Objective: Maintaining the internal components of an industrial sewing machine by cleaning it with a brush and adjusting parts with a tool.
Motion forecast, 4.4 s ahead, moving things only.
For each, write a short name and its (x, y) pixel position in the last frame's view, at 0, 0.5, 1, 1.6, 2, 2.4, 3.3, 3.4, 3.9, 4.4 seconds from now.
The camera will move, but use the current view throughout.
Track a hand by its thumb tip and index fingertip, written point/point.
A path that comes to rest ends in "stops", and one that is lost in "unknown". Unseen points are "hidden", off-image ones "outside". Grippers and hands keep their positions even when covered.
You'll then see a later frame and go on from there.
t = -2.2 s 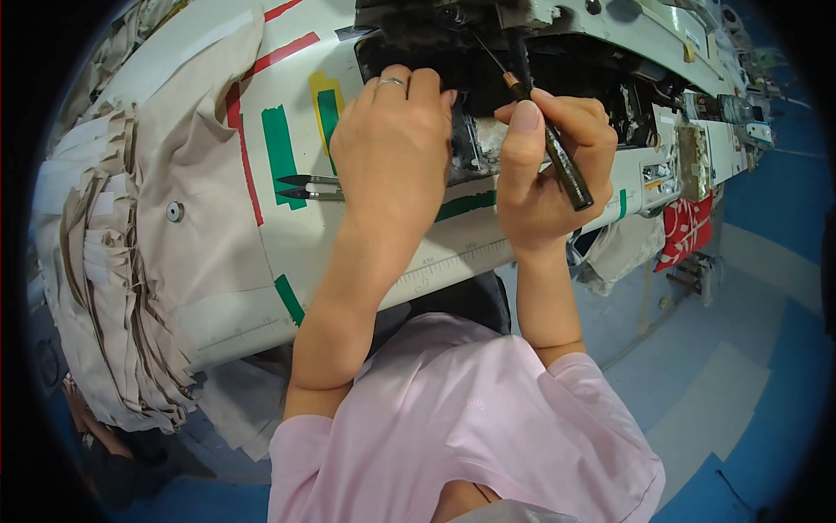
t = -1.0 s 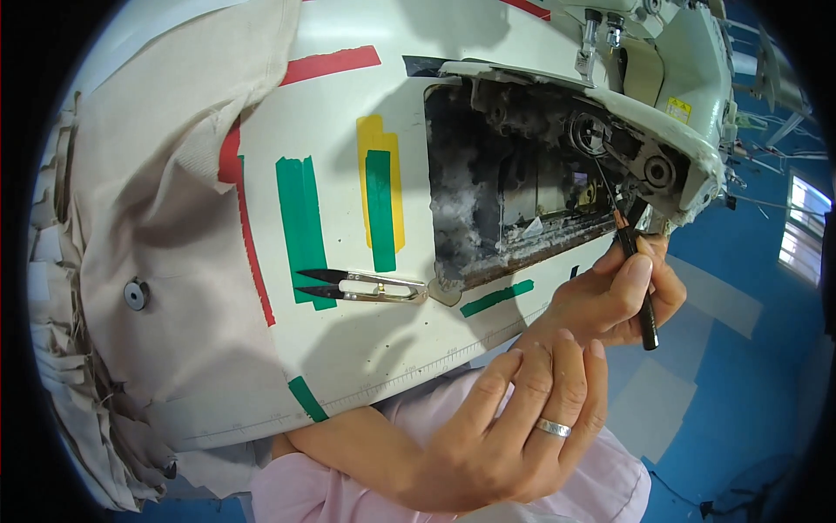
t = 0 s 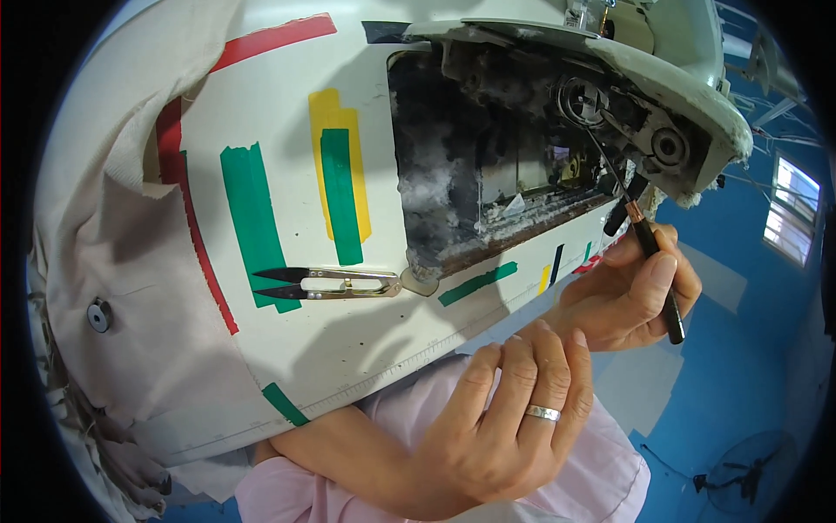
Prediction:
black-handled screwdriver with copper collar: (640, 225) (624, 229) (620, 230) (607, 237) (630, 225) (605, 233) (591, 221) (590, 214) (595, 238) (620, 296)
left hand: (581, 360)/(573, 331) (560, 351)/(560, 329) (551, 349)/(558, 327) (557, 348)/(562, 328) (557, 354)/(551, 327) (551, 350)/(546, 322) (570, 414)/(545, 402) (568, 417)/(545, 404) (563, 403)/(561, 386) (548, 404)/(552, 380)
right hand: (666, 263)/(659, 238) (639, 274)/(646, 237) (635, 271)/(639, 236) (605, 288)/(624, 251) (664, 273)/(655, 222) (620, 301)/(623, 247) (557, 232)/(591, 214) (541, 226)/(576, 210) (547, 260)/(584, 239) (602, 387)/(629, 317)

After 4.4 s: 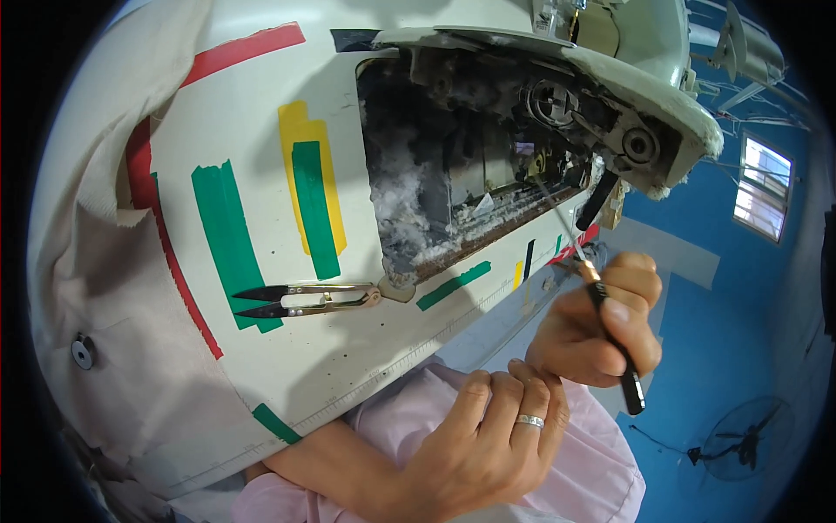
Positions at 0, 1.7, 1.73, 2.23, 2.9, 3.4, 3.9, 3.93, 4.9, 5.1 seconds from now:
black-handled screwdriver with copper collar: (596, 288) (624, 216) (623, 219) (609, 225) (625, 212) (586, 224) (611, 241) (616, 244) (597, 240) (608, 237)
left hand: (534, 398)/(535, 374) (516, 373)/(519, 339) (516, 373)/(519, 339) (517, 368)/(517, 336) (510, 367)/(511, 332) (507, 373)/(510, 334) (506, 366)/(509, 329) (507, 365)/(509, 328) (501, 366)/(501, 329) (495, 366)/(496, 328)
right hand: (588, 376)/(607, 307) (685, 250)/(645, 216) (678, 253)/(639, 218) (644, 282)/(625, 229) (682, 248)/(637, 215) (602, 290)/(605, 235) (639, 306)/(631, 247) (644, 315)/(636, 252) (618, 314)/(619, 248) (636, 307)/(628, 241)

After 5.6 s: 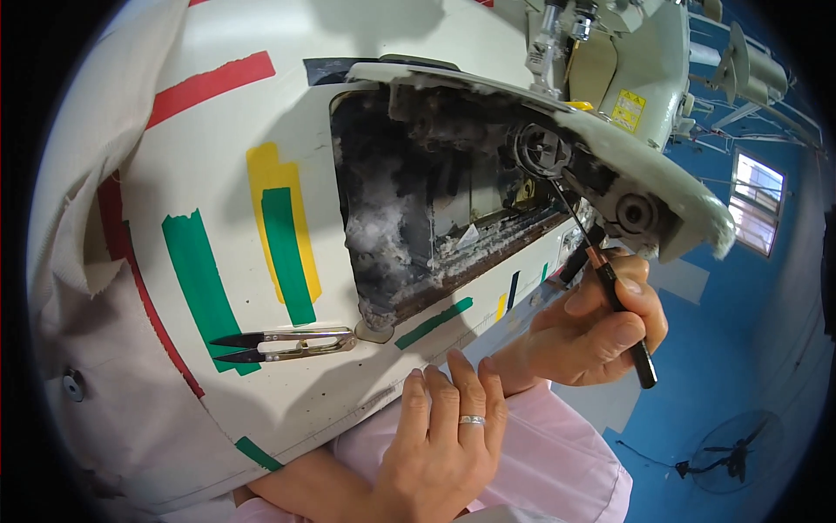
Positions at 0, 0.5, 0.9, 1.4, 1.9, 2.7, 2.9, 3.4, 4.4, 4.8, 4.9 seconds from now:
black-handled screwdriver with copper collar: (602, 271) (602, 312) (579, 353) (541, 305) (551, 288) (578, 280) (602, 277) (563, 277) (579, 278) (563, 287) (570, 303)
left hand: (474, 404)/(480, 365) (485, 399)/(489, 358) (444, 300)/(473, 270) (415, 238)/(412, 238) (411, 255)/(409, 249) (411, 273)/(421, 261) (433, 271)/(448, 258) (450, 323)/(462, 296) (451, 395)/(453, 370) (452, 456)/(450, 439) (440, 457)/(439, 444)
right hand: (640, 348)/(622, 281) (633, 383)/(620, 322) (620, 392)/(587, 346) (522, 312)/(558, 326) (529, 294)/(568, 315) (548, 286)/(599, 303) (583, 274)/(620, 278) (544, 301)/(572, 287) (581, 349)/(593, 301) (540, 340)/(567, 318) (552, 349)/(580, 328)

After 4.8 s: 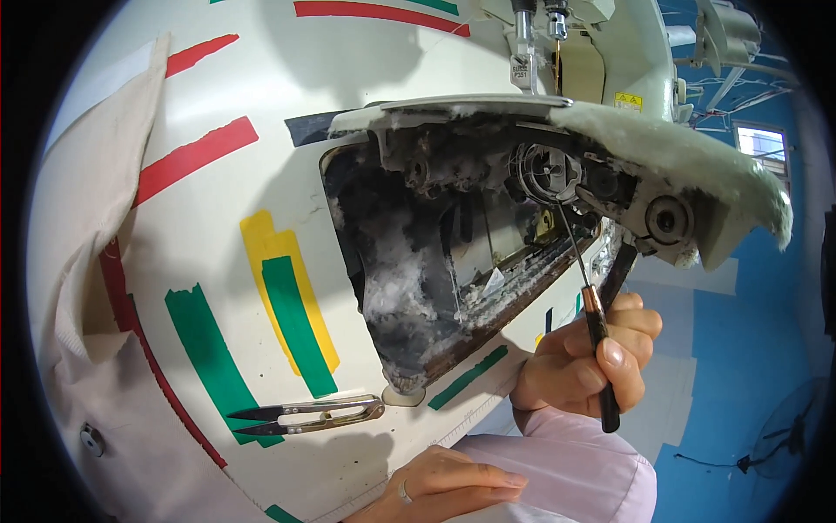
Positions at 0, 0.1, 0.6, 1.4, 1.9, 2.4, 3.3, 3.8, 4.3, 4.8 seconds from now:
black-handled screwdriver with copper collar: (594, 316) (604, 332) (597, 307) (594, 341) (579, 304) (592, 351) (518, 378) (570, 344) (501, 373) (535, 291)
left hand: (496, 511)/(492, 493) (483, 513)/(482, 500) (434, 518)/(436, 514) (488, 431)/(486, 417) (489, 472)/(487, 460) (493, 498)/(490, 496) (470, 492)/(473, 491) (472, 492)/(474, 492) (464, 494)/(463, 491) (467, 489)/(472, 488)
right hand: (577, 379)/(603, 349) (591, 386)/(619, 357) (585, 376)/(601, 327) (581, 386)/(588, 365) (561, 375)/(577, 335) (579, 456)/(607, 391) (488, 464)/(521, 425) (502, 387)/(535, 389) (468, 423)/(501, 410) (475, 320)/(494, 316)

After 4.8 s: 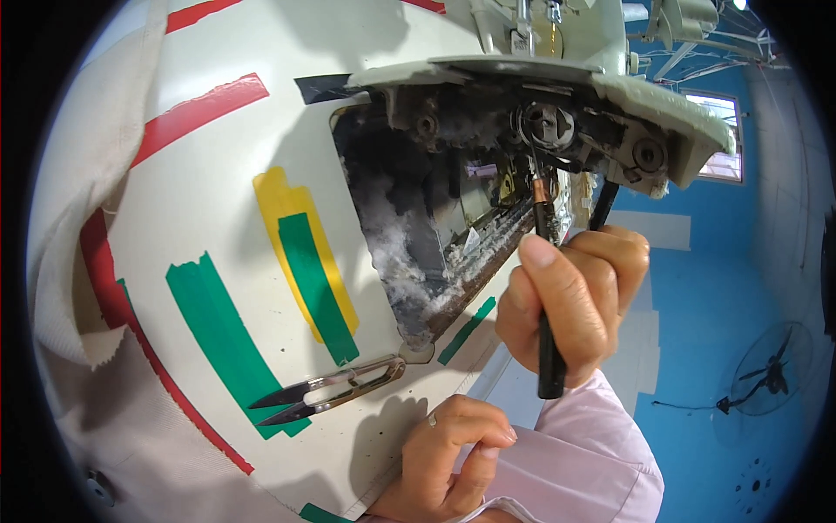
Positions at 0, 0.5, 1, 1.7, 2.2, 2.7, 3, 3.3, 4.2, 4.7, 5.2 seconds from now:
black-handled screwdriver with copper collar: (542, 220) (505, 241) (511, 230) (496, 212) (517, 259) (507, 223) (506, 237) (510, 317) (617, 237) (602, 196) (599, 213)
left hand: (491, 437)/(496, 433) (489, 442)/(498, 436) (486, 443)/(494, 437) (487, 443)/(497, 440) (479, 444)/(483, 441) (476, 442)/(476, 440) (469, 433)/(469, 432) (459, 427)/(458, 415) (459, 302)/(465, 291) (463, 310)/(465, 304) (458, 305)/(461, 297)
right hand: (485, 257)/(519, 238) (468, 276)/(470, 267) (456, 261)/(479, 247) (459, 258)/(480, 234) (478, 284)/(502, 260) (471, 266)/(504, 249) (473, 275)/(502, 256) (497, 353)/(515, 329) (637, 267)/(630, 228) (626, 235)/(615, 191) (626, 244)/(613, 202)

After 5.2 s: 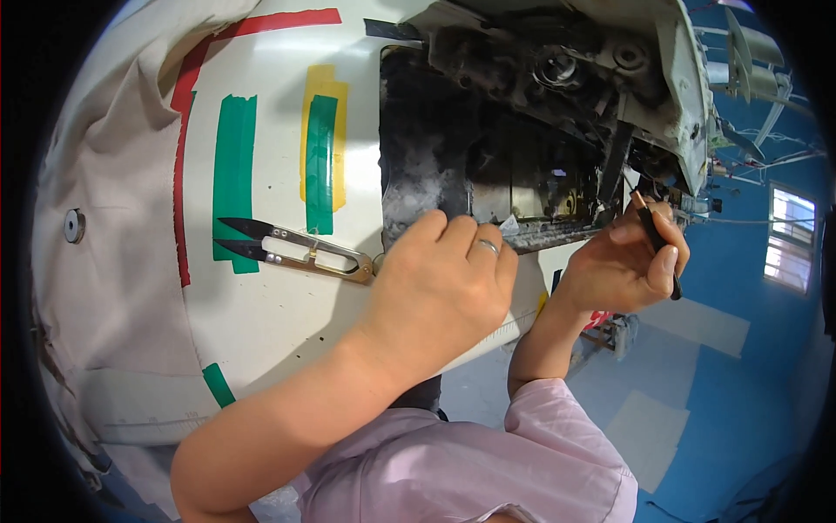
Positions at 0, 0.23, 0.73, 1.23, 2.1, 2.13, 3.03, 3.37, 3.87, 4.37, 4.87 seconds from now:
black-handled screwdriver with copper collar: (645, 216) (649, 198) (640, 232) (637, 225) (631, 210) (630, 209) (632, 220) (646, 226) (639, 238) (645, 247) (654, 205)
left hand: (475, 268)/(479, 258) (503, 179)/(508, 164) (530, 79)/(528, 71) (515, 87)/(509, 74) (478, 110)/(496, 91) (480, 110)/(497, 92) (501, 109)/(497, 96) (505, 105)/(503, 98) (541, 80)/(537, 56) (593, 97)/(570, 111) (545, 132)/(521, 119)
right hand: (670, 258)/(661, 206) (666, 238)/(662, 194) (627, 238)/(648, 234) (628, 228)/(651, 214) (625, 216)/(639, 201) (624, 215)/(638, 200) (632, 225)/(640, 206) (637, 232)/(661, 212) (637, 232)/(643, 240) (663, 249)/(655, 232) (655, 239)/(665, 210)

